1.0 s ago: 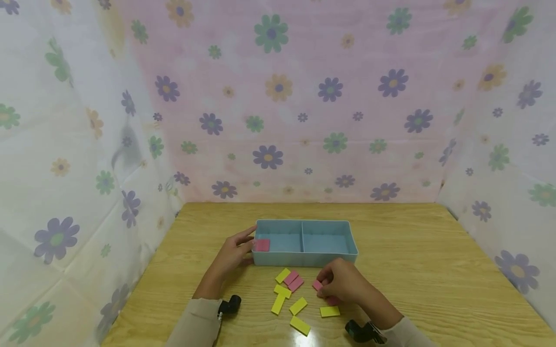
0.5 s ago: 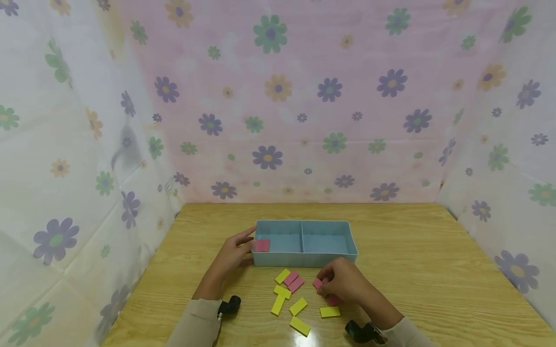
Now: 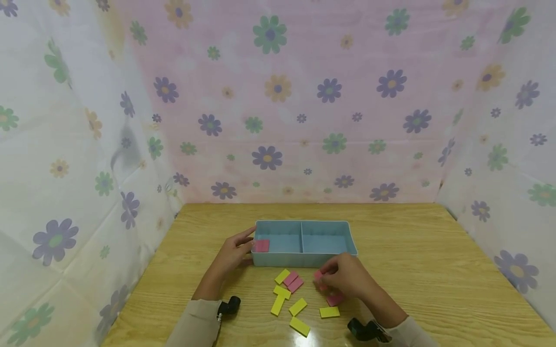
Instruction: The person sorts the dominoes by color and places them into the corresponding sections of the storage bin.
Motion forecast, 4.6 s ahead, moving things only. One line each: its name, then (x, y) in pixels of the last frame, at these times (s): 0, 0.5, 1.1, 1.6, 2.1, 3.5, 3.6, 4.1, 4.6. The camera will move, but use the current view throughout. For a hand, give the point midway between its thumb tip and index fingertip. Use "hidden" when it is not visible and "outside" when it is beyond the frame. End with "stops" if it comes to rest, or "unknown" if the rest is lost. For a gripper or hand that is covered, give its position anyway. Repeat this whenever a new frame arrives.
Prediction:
pink domino: (321, 280) (318, 273) (318, 268) (316, 265) (316, 259) (296, 235) (294, 234) (289, 231) (285, 228)
right hand: (324, 281) (324, 271) (324, 266) (323, 263) (324, 255) (302, 231) (301, 230) (294, 227) (289, 224)

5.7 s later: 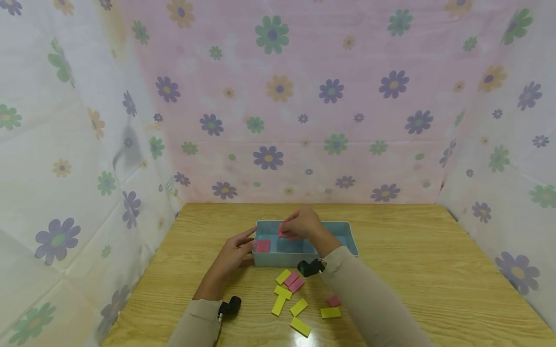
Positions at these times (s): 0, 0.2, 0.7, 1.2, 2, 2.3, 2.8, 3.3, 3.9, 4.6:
pink domino: (282, 230) (282, 231) (279, 233) (278, 235) (274, 246) stops
right hand: (285, 227) (284, 229) (281, 231) (280, 233) (280, 227) (279, 225) (277, 225) (276, 225) (289, 234) (327, 267)

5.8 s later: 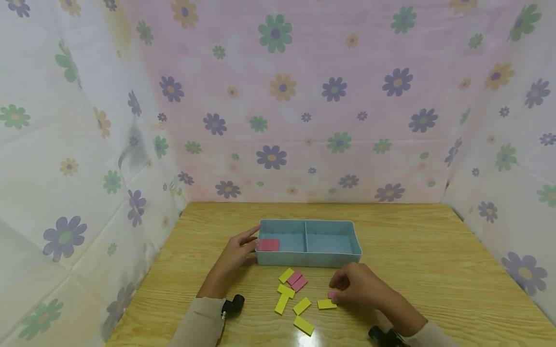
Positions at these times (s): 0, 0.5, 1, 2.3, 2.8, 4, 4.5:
pink domino: (335, 295) (328, 289) (326, 286) (324, 283) (323, 277) (312, 254) (306, 246)
right hand: (335, 296) (331, 294) (330, 292) (329, 283) (328, 276) (317, 250) (311, 243)

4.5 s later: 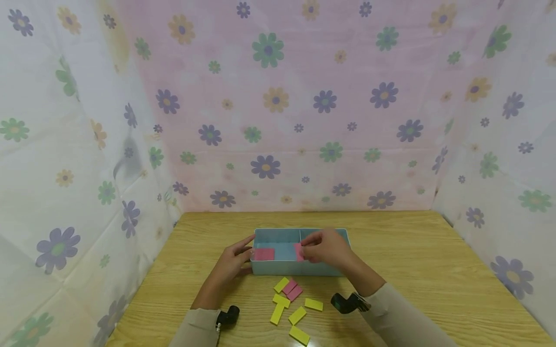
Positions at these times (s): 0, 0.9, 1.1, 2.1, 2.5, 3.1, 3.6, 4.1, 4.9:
pink domino: (300, 253) (288, 247) (285, 245) (282, 243) (281, 245) (281, 245) (281, 245) (282, 245) (282, 254)
right hand: (305, 249) (293, 244) (291, 243) (287, 241) (286, 243) (285, 243) (285, 243) (285, 243) (281, 238)

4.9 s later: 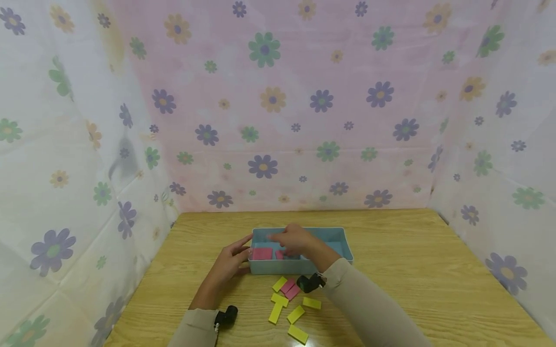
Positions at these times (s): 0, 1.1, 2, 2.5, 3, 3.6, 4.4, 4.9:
right hand: (279, 238) (275, 235) (273, 239) (280, 242) (298, 257) (305, 272) (300, 298) (310, 295)

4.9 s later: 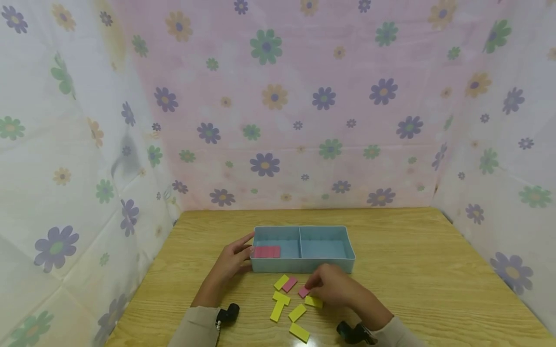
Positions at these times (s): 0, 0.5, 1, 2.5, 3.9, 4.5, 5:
pink domino: (305, 291) (305, 290) (308, 289) (311, 290) (305, 274) (303, 258) (298, 245)
right hand: (312, 293) (307, 288) (309, 289) (315, 292) (310, 273) (309, 255) (303, 242)

